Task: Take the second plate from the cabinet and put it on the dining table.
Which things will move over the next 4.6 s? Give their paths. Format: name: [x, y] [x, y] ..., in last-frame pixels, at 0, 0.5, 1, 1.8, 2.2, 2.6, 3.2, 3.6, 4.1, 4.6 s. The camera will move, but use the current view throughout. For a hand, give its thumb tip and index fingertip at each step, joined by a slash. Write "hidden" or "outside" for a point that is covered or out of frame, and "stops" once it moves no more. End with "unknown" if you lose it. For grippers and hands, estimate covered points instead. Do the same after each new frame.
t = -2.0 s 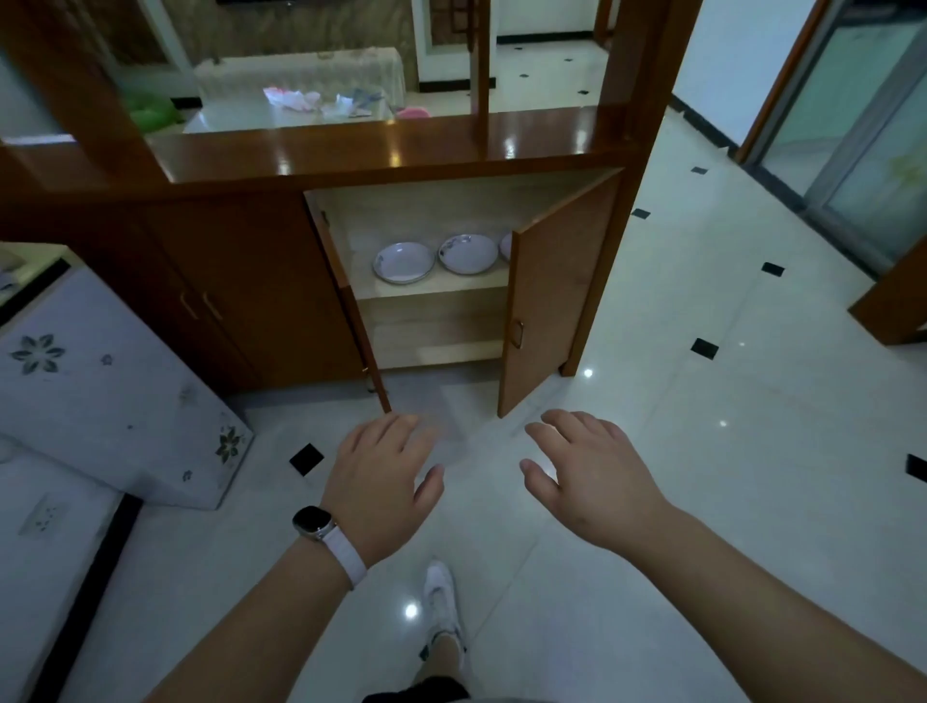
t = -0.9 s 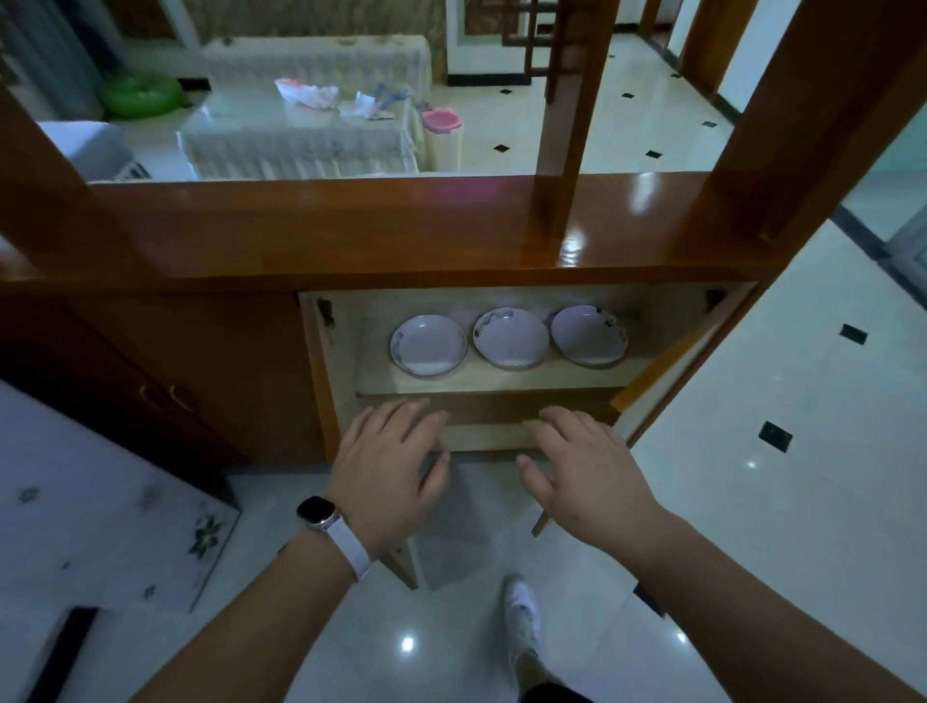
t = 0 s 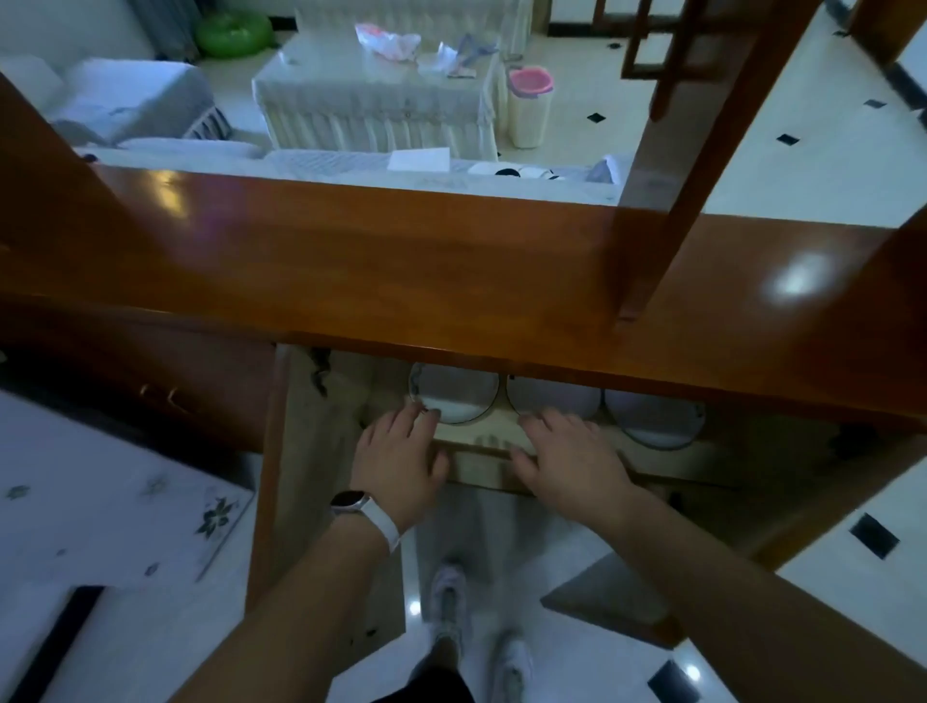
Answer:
white plate with cartoon rim: [455, 390] [455, 390] [455, 390] [449, 385] [453, 403] [490, 432] [624, 490] [721, 566] outside outside
left hand: [440, 452]/[433, 422] [423, 436]/[410, 426] [429, 430]/[420, 425] [430, 411]/[426, 402] [433, 433]/[424, 418] [454, 456]/[459, 433] [569, 498]/[580, 473] [646, 550]/[666, 528] [737, 664]/[777, 647] outside
right hand: [512, 443]/[517, 422] [478, 425]/[492, 413] [478, 416]/[497, 411] [473, 418]/[471, 411] [482, 432]/[485, 410] [530, 466]/[530, 454] [666, 553]/[668, 528] [758, 664]/[773, 639] outside outside

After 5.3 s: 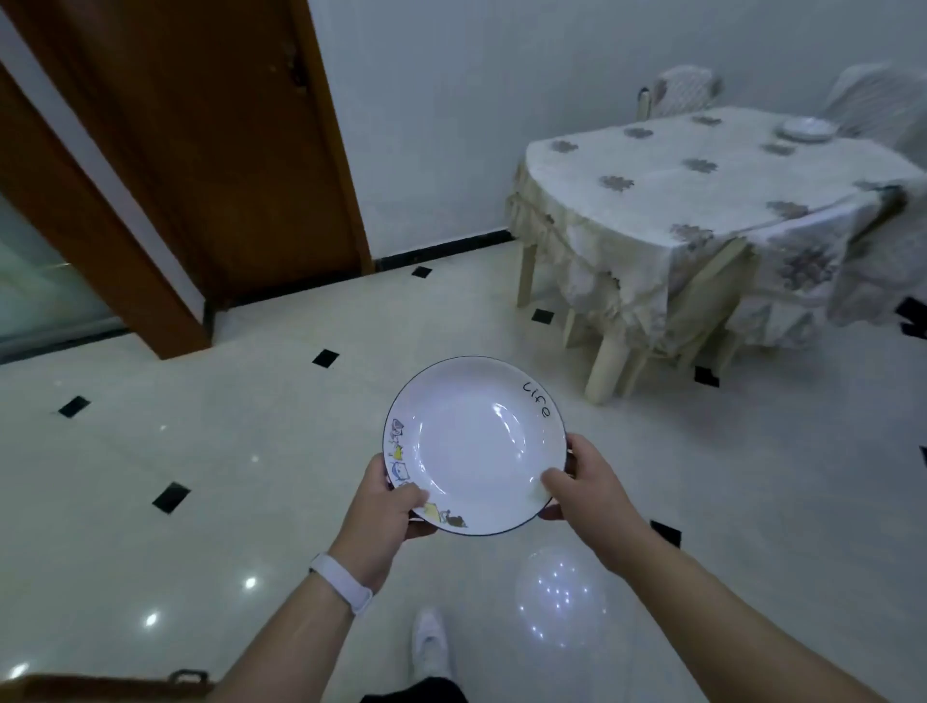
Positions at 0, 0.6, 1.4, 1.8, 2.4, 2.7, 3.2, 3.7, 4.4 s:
white plate with cartoon rim: [475, 445] [587, 315] [717, 264] [804, 241] [881, 209] [863, 191] [816, 148] [757, 157] [722, 187]
left hand: [427, 499]/[426, 462] [537, 336]/[547, 311] [665, 270]/[683, 251] [754, 246]/[770, 229] [831, 214]/[844, 198] [816, 199]/[828, 184] [779, 159]/[784, 151] [734, 170]/[734, 161] [717, 198]/[707, 192]
right hand: [548, 478]/[536, 447] [636, 349]/[631, 322] [756, 303]/[758, 281] [849, 276]/[849, 254] [926, 241]/[926, 222] [907, 214]/[903, 201] [852, 161]/[852, 147] [793, 169]/[787, 154] [753, 192]/[743, 188]

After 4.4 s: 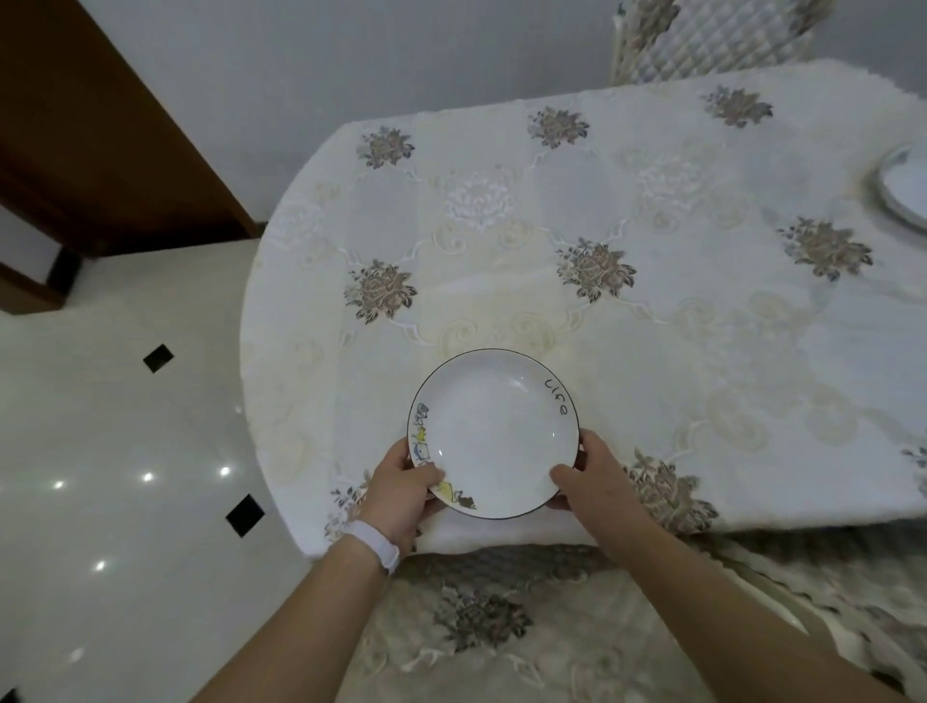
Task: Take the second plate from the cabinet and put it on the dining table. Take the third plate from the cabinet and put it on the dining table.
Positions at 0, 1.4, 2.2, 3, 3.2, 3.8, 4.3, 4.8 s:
left hand: [442, 476]/[444, 440] [398, 496]/[403, 471] outside outside outside outside outside unknown
right hand: [557, 471]/[552, 440] [566, 430]/[557, 405] outside/[148, 669] outside outside outside outside unknown

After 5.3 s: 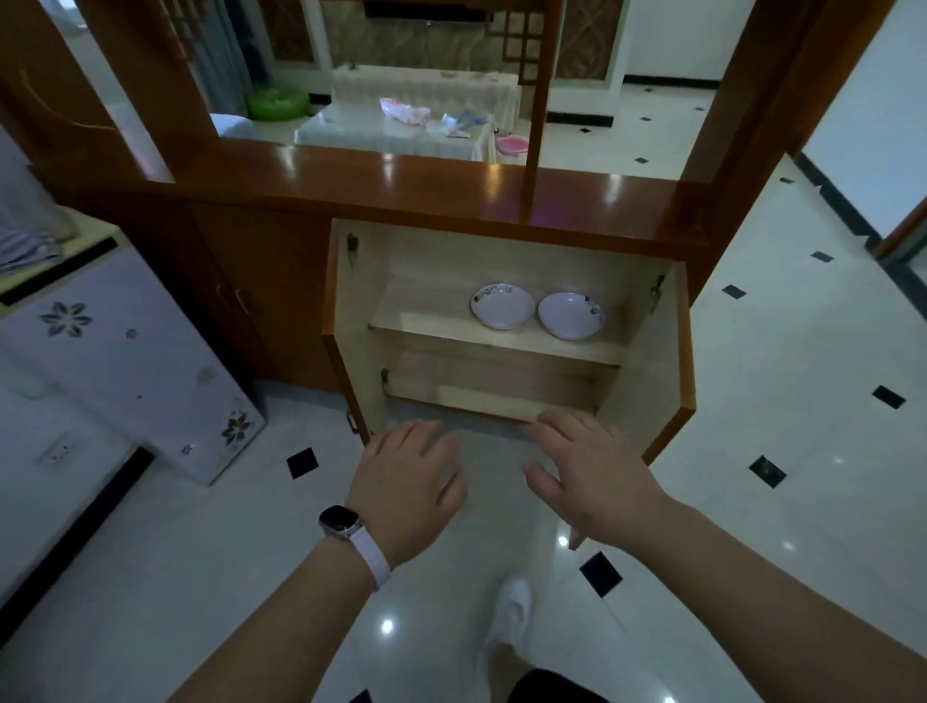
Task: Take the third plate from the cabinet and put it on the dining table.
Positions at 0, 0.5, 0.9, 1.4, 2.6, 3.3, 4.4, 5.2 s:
white plate with cartoon rim: [503, 306] [503, 306] [503, 306] [503, 306] [503, 306] [502, 306] [507, 311] [645, 330]
left hand: [456, 476]/[452, 448] [463, 334]/[453, 324] [480, 297]/[472, 291] [484, 286]/[481, 288] [482, 319]/[476, 314] [477, 313]/[476, 304] [473, 321]/[473, 303] [584, 325]/[603, 295]
right hand: [527, 464]/[531, 440] [512, 322]/[514, 324] [526, 295]/[529, 300] [519, 289]/[528, 298] [521, 322]/[530, 327] [518, 321]/[520, 317] [534, 330]/[538, 318] [663, 381]/[686, 355]

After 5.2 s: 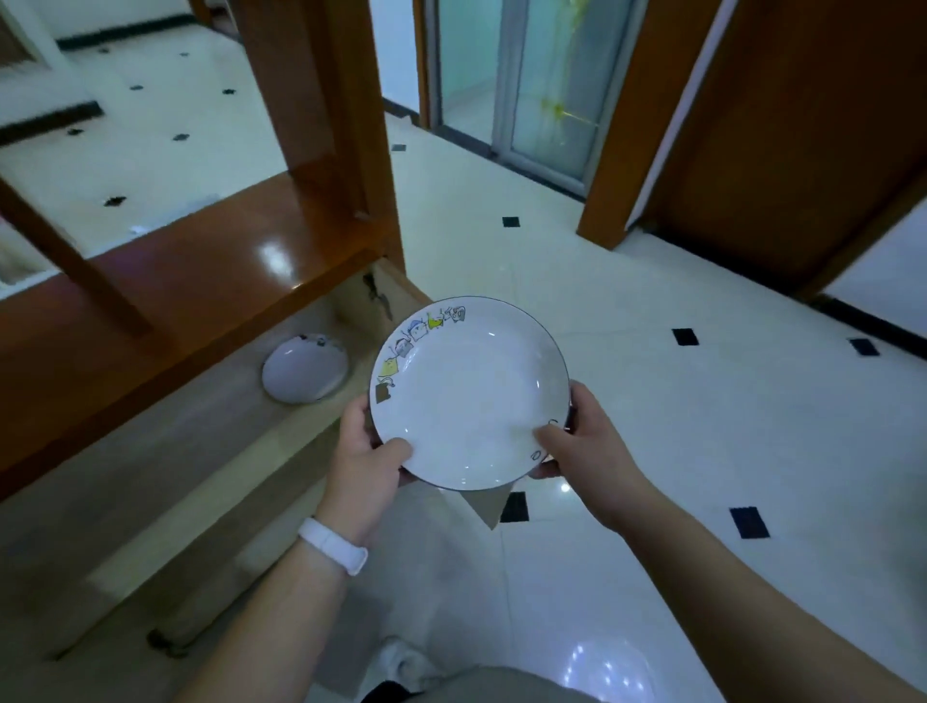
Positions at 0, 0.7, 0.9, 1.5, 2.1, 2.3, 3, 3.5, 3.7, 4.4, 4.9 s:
white plate with cartoon rim: [469, 393] outside outside outside outside outside hidden hidden hidden hidden hidden
left hand: [412, 448]/[396, 397] [890, 530]/[902, 461] outside outside outside outside unknown
right hand: [542, 433]/[533, 390] outside outside outside outside outside unknown

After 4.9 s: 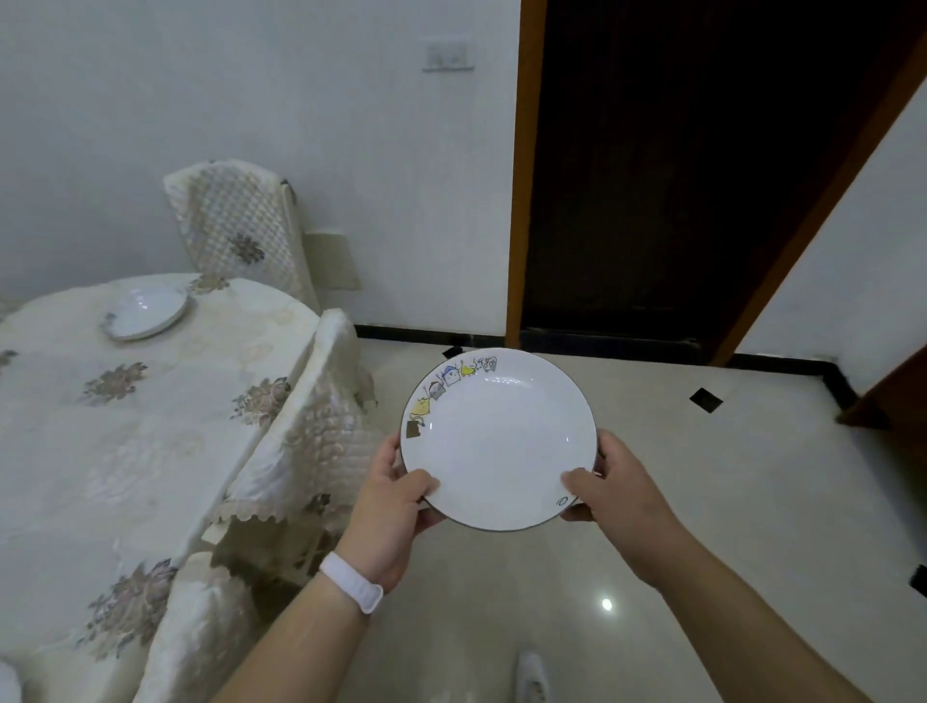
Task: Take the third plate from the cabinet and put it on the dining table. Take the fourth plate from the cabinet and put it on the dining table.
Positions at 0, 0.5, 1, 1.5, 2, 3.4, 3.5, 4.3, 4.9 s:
white plate with cartoon rim: [498, 438] [452, 330] [335, 275] [189, 305] [145, 349] [189, 389] [185, 382] [185, 382] hidden
left hand: [434, 487]/[432, 430] [403, 377]/[391, 333] [303, 322]/[287, 289] [168, 357]/[138, 332] [136, 397]/[98, 386] [198, 427]/[178, 437] [193, 422]/[172, 432] [160, 481]/[131, 506] outside
right hand: [571, 475]/[561, 438] [509, 353]/[499, 325] [387, 286]/[376, 263] [254, 304]/[233, 289] [201, 334]/[183, 327] [222, 362]/[213, 365] [215, 353]/[203, 356] [141, 422]/[125, 439] outside

